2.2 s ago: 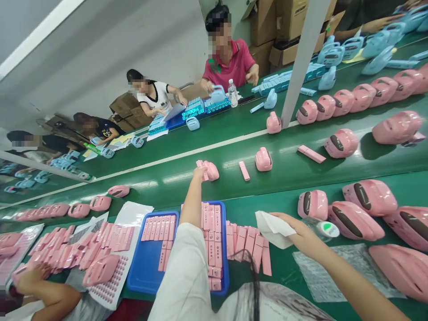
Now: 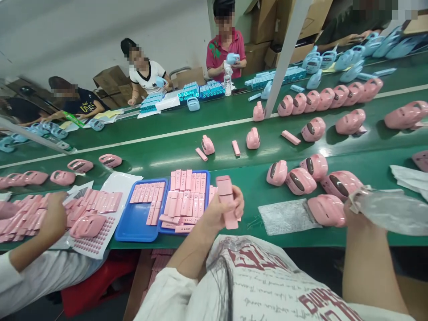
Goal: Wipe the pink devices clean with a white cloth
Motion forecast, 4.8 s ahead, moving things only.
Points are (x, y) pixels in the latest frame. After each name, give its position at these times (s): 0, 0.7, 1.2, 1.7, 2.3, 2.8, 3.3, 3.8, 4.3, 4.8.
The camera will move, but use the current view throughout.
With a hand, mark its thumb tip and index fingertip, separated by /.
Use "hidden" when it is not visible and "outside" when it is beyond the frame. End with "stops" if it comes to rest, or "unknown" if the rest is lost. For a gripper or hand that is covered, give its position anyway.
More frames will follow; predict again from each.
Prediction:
white cloth: hidden hidden hidden (376, 187) (330, 169) (247, 193) (272, 182) (242, 199) (250, 190) (355, 224)
clear plastic bottle: hidden hidden hidden (322, 192) (306, 189) stops
stack of slim pink remotes: (227, 202) hidden hidden (228, 220) (243, 203) (238, 216) (233, 194) (240, 204) (247, 214) (226, 202)

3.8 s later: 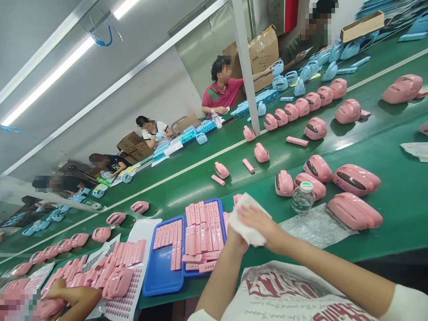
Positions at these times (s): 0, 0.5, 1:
white cloth: (247, 219) (256, 209) (389, 224)
stack of slim pink remotes: (250, 225) (262, 235) (240, 227)
right hand: (251, 232)/(238, 215) (259, 227)/(247, 209) (370, 214)/(369, 206)

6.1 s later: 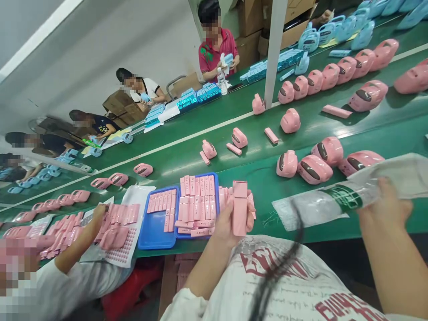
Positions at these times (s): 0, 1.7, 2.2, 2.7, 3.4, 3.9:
white cloth: (398, 176) (282, 179) (283, 175) (260, 189) (292, 215) (348, 182)
clear plastic bottle: (324, 202) (322, 185) stops
stack of slim pink remotes: (239, 208) (260, 205) (259, 208) (259, 217) (251, 200) (253, 203)
left hand: (235, 200)/(250, 194) (260, 200)/(264, 203) (254, 198)/(266, 212) (258, 202)/(261, 214) (254, 207)/(256, 194) (208, 203)/(203, 199)
right hand: (386, 173)/(379, 171) (291, 182)/(279, 173) (286, 182)/(273, 172) (260, 212)/(254, 194) (294, 209)/(290, 213) (330, 194)/(325, 184)

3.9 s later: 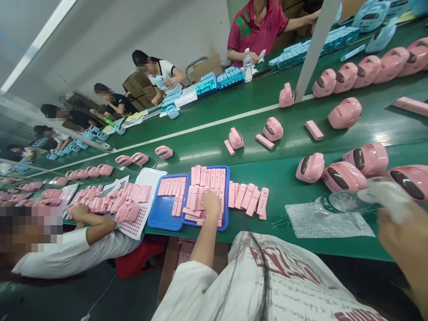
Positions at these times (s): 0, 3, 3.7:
white cloth: (388, 198) (273, 209) (267, 188)
stack of slim pink remotes: hidden (258, 212) (269, 200)
left hand: (216, 195)/(211, 190) (248, 190)/(276, 198) (270, 196)/(271, 202)
right hand: (361, 208)/(355, 196) (276, 223)/(261, 211) (280, 190)/(270, 201)

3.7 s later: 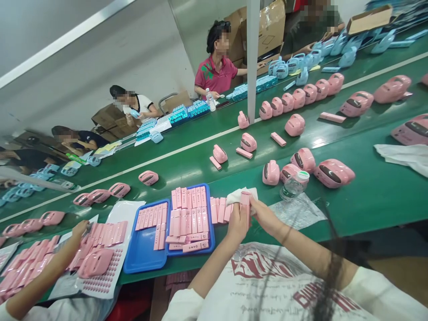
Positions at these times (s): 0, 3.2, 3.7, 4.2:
white cloth: (239, 196) (298, 178) (313, 173) (330, 168)
clear plastic bottle: (294, 185) (294, 185) (296, 192) (297, 197)
stack of slim pink remotes: hidden (186, 190) (218, 199) (221, 204)
left hand: (244, 203)/(247, 209) (190, 182)/(191, 181) (218, 194)/(220, 193) (223, 200)/(227, 192)
right hand: (248, 196)/(244, 208) (300, 174)/(299, 169) unknown

